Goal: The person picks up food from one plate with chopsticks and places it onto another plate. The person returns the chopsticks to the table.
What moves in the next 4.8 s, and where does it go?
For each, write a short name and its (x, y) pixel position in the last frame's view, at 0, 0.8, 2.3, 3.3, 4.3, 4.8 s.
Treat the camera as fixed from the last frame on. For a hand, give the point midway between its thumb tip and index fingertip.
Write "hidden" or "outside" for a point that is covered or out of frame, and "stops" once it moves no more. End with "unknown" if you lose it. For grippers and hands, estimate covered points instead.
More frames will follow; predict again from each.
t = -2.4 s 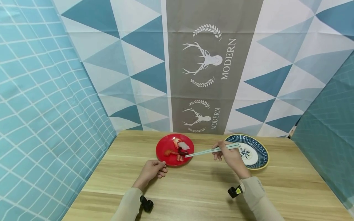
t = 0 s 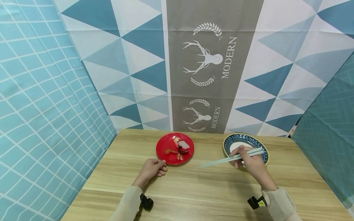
pair of pale green chopsticks: (231, 159) (233, 167) (230, 169) (224, 174) (218, 180) (216, 181)
right hand: (233, 153) (235, 161) (230, 161) (225, 165) (218, 169) (217, 170)

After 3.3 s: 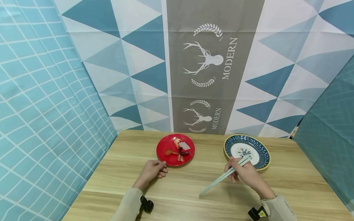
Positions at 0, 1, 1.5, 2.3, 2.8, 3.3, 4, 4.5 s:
pair of pale green chopsticks: (225, 176) (218, 181) (217, 182) (215, 181) (215, 180) (214, 183) (213, 182) (210, 183)
right hand: (226, 166) (219, 171) (218, 171) (220, 168) stops

